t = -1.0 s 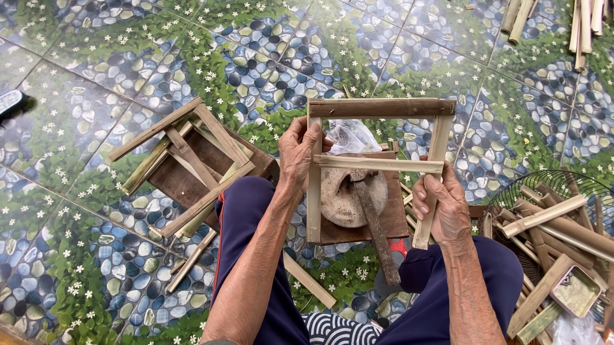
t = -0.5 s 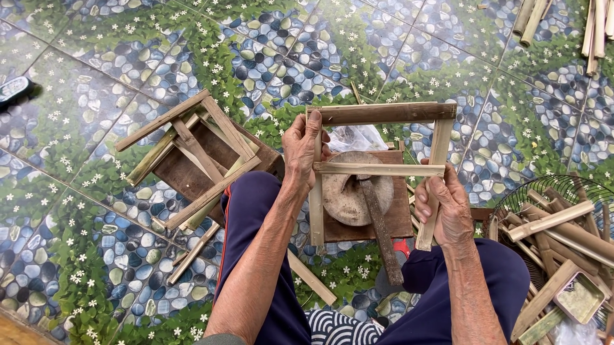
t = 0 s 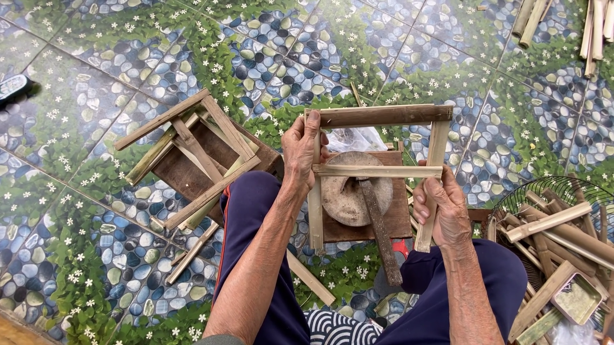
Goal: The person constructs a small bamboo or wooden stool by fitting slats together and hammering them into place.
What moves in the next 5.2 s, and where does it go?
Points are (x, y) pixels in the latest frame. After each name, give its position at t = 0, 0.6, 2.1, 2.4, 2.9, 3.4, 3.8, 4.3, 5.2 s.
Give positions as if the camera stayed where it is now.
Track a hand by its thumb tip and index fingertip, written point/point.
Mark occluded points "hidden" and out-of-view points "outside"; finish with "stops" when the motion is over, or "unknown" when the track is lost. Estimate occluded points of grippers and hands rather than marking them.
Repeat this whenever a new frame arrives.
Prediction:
bamboo frame with two crossbars: (378, 168) (376, 168) (378, 168) (379, 167) (409, 141) (418, 137) (432, 144) (415, 147) (453, 176)
claw hammer with wooden handle: (376, 225) (376, 225) (376, 225) (376, 225) (376, 225) (376, 225) (376, 225) (376, 225) (386, 240)
left hand: (315, 111)/(321, 125) (312, 112)/(320, 124) (312, 110)/(322, 125) (314, 111)/(323, 123) (368, 131)/(363, 116) (422, 188)/(408, 152) (387, 165)/(379, 165) (358, 148)/(366, 148) (403, 200)/(416, 185)
right hand: (429, 178)/(421, 162) (426, 177)/(419, 162) (427, 177)/(420, 161) (437, 171)/(422, 159) (438, 182)/(433, 163) (407, 180)/(417, 159) (366, 179)/(386, 160) (386, 179)/(384, 166) (359, 204)/(359, 190)

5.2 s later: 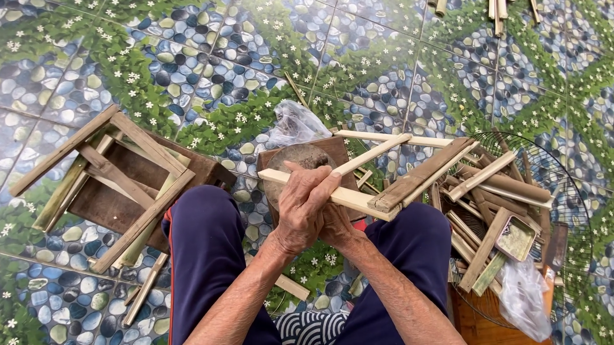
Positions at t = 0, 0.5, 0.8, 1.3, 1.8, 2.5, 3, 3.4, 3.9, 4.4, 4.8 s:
bamboo frame with two crossbars: (374, 158) (339, 153) (294, 124) (271, 125) (306, 190) (323, 209) (322, 207) (321, 209) stops
claw hammer with wooden handle: (336, 230) (342, 234) (323, 207) (320, 214) (332, 276) (303, 236) (307, 228) (310, 230) (310, 224) (320, 221) (311, 223)
left hand: (331, 192)/(341, 174) (296, 159)/(300, 163) (229, 134)/(245, 132) (211, 139)/(227, 137) (259, 189)/(258, 184) (289, 209)/(286, 215) (290, 230)/(295, 235) stops
right hand: (305, 198)/(303, 184) (306, 214)/(308, 196) (314, 221)/(319, 201) (317, 223)/(326, 201) (324, 273)/(321, 252) (302, 227)/(302, 211) (306, 222)/(309, 208) (306, 219)/(312, 206) (304, 215)/(312, 212) (317, 212)/(322, 202) (301, 214)/(310, 211)

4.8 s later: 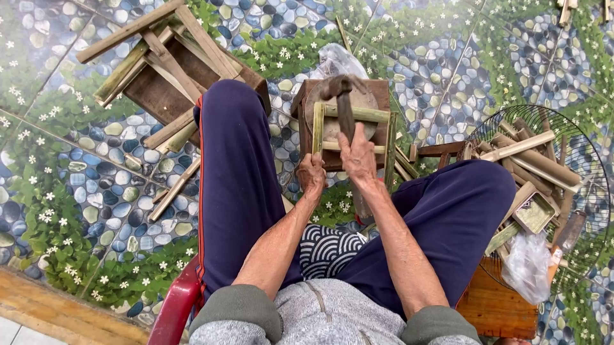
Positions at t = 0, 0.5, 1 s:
bamboo frame with two crossbars: (353, 143) (353, 142) (372, 91)
claw hammer with wooden handle: (351, 136) (350, 138) (456, 124)
left hand: (319, 153)/(324, 165) (318, 151)/(324, 164) (328, 116)/(325, 114)
right hand: (339, 133)/(347, 134) (339, 133)/(343, 140) (452, 111)/(440, 112)

